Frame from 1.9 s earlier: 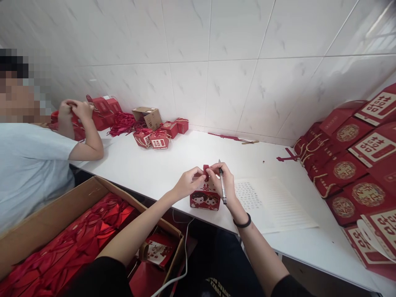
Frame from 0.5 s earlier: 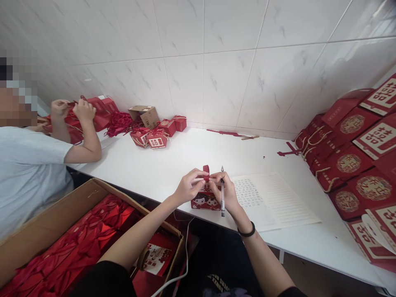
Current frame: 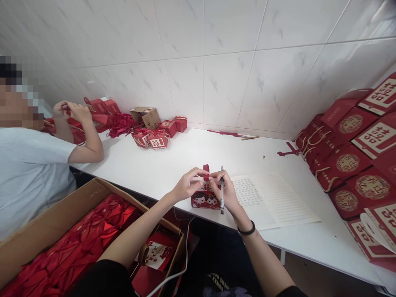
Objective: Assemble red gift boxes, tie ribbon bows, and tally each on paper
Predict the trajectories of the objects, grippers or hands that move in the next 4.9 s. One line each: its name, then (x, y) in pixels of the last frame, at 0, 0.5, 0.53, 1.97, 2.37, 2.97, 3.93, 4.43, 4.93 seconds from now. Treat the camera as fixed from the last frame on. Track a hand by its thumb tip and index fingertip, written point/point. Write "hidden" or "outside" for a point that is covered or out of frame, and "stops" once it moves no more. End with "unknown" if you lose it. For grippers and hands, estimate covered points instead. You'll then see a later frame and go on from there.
red gift box with cartoon couple: (205, 194) (202, 190) (201, 187) outside outside (160, 275) hidden hidden hidden
clear pen with black grip: (222, 191) (261, 198) (262, 200) (257, 204) (256, 204) (322, 222) (293, 207) stops
left hand: (203, 183)/(208, 173) (191, 175)/(192, 175) (187, 172)/(188, 173) outside (141, 277)/(138, 285) (207, 173)/(208, 172) (263, 197)/(257, 189) stops
right hand: (211, 180)/(217, 182) (254, 184)/(256, 187) (255, 186)/(257, 188) (252, 204)/(252, 197) (251, 200)/(252, 195) (309, 205)/(290, 203) (266, 195)/(275, 207) (265, 198)/(273, 209) (267, 198)/(275, 209)

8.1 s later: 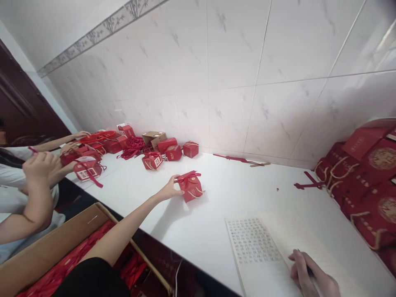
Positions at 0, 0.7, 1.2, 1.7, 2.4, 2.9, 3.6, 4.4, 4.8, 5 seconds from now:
clear pen with black grip: (308, 269) (266, 261) (260, 262) (260, 250) outside outside outside outside outside outside
red gift box with ribbon bow: (191, 187) (220, 261) (220, 260) (222, 256) (222, 257) (222, 258) (222, 253) (224, 254) stops
left hand: (185, 192)/(180, 177) (212, 228)/(216, 226) (221, 243)/(223, 242) (221, 240)/(221, 241) (221, 240)/(222, 243) (223, 239)/(223, 242) (223, 240)/(222, 239) (224, 242)/(222, 243) stops
right hand: (293, 251)/(291, 264) (241, 233)/(242, 237) (235, 234)/(239, 232) (238, 227)/(242, 232) (243, 259)/(252, 269) (254, 275)/(264, 286) (216, 268)/(213, 277) (220, 271)/(225, 292) (216, 278)/(225, 296) (210, 284)/outside

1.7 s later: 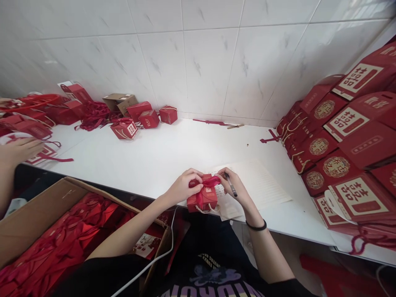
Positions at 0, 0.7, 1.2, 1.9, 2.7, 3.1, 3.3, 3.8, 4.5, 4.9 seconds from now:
clear pen with black grip: (231, 186) (235, 212) (243, 224) (205, 223) (209, 227) (209, 234) (206, 238) (237, 202) (237, 195) (233, 192)
right hand: (216, 174)/(218, 177) (219, 192)/(225, 198) (227, 200)/(233, 205) (199, 202)/(197, 208) (202, 203)/(206, 214) (199, 208)/(206, 216) (195, 213)/(201, 222) (222, 186)/(229, 189) (218, 178)/(224, 185) (212, 181)/(221, 180)

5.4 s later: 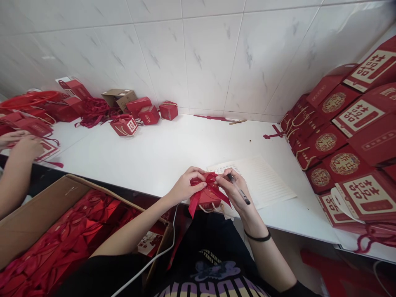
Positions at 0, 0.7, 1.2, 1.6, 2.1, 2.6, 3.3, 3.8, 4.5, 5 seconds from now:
clear pen with black grip: (239, 189) (232, 189) (233, 190) (236, 191) (236, 188) (230, 197) (240, 191) (238, 192) stops
left hand: (206, 183)/(206, 183) (205, 184)/(206, 183) (205, 183)/(206, 183) (205, 183)/(205, 183) (206, 183)/(205, 183) (206, 182)/(207, 182) (193, 185)/(195, 181) (197, 177)/(199, 177) (194, 181)/(194, 182) (194, 175)/(195, 179)

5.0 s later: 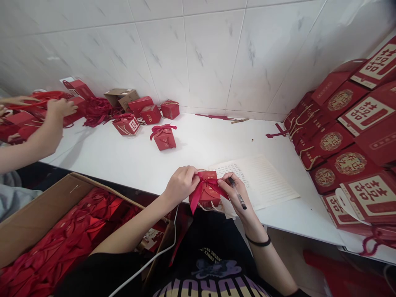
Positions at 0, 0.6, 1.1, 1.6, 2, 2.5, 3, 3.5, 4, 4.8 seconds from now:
clear pen with black grip: (238, 194) (237, 194) (234, 194) (236, 195) (235, 194) (236, 193) (232, 207) (202, 220) (201, 217) (222, 217)
left hand: (194, 174)/(196, 178) (191, 177)/(192, 185) (191, 176)/(189, 184) (195, 179)/(194, 179) (191, 176)/(189, 182) (197, 177)/(188, 188) (194, 177)/(192, 179) (203, 185)/(203, 185) stops
right hand: (218, 179)/(224, 182) (218, 180)/(223, 183) (217, 179)/(223, 181) (217, 180)/(223, 182) (216, 180)/(222, 182) (218, 178)/(223, 182) (218, 188)/(224, 186) (198, 202)/(193, 205) (196, 202)/(191, 210) (209, 198)/(213, 194)

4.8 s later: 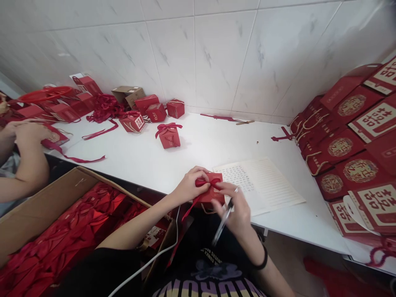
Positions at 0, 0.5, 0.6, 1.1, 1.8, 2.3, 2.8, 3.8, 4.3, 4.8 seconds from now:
clear pen with black grip: (225, 217) (238, 215) (237, 219) (239, 225) (233, 199) (234, 197) (235, 198) stops
left hand: (208, 184)/(208, 184) (208, 184)/(210, 184) (209, 184)/(210, 185) (209, 184)/(210, 184) (200, 179)/(203, 179) (203, 177)/(202, 188) (205, 181)/(203, 186) (203, 175)/(200, 187) (205, 183)/(196, 191) (200, 181)/(201, 184)
right hand: (213, 198)/(217, 194) (224, 193)/(232, 198) (225, 194)/(232, 201) (226, 199)/(233, 204) (221, 181)/(227, 183) stops

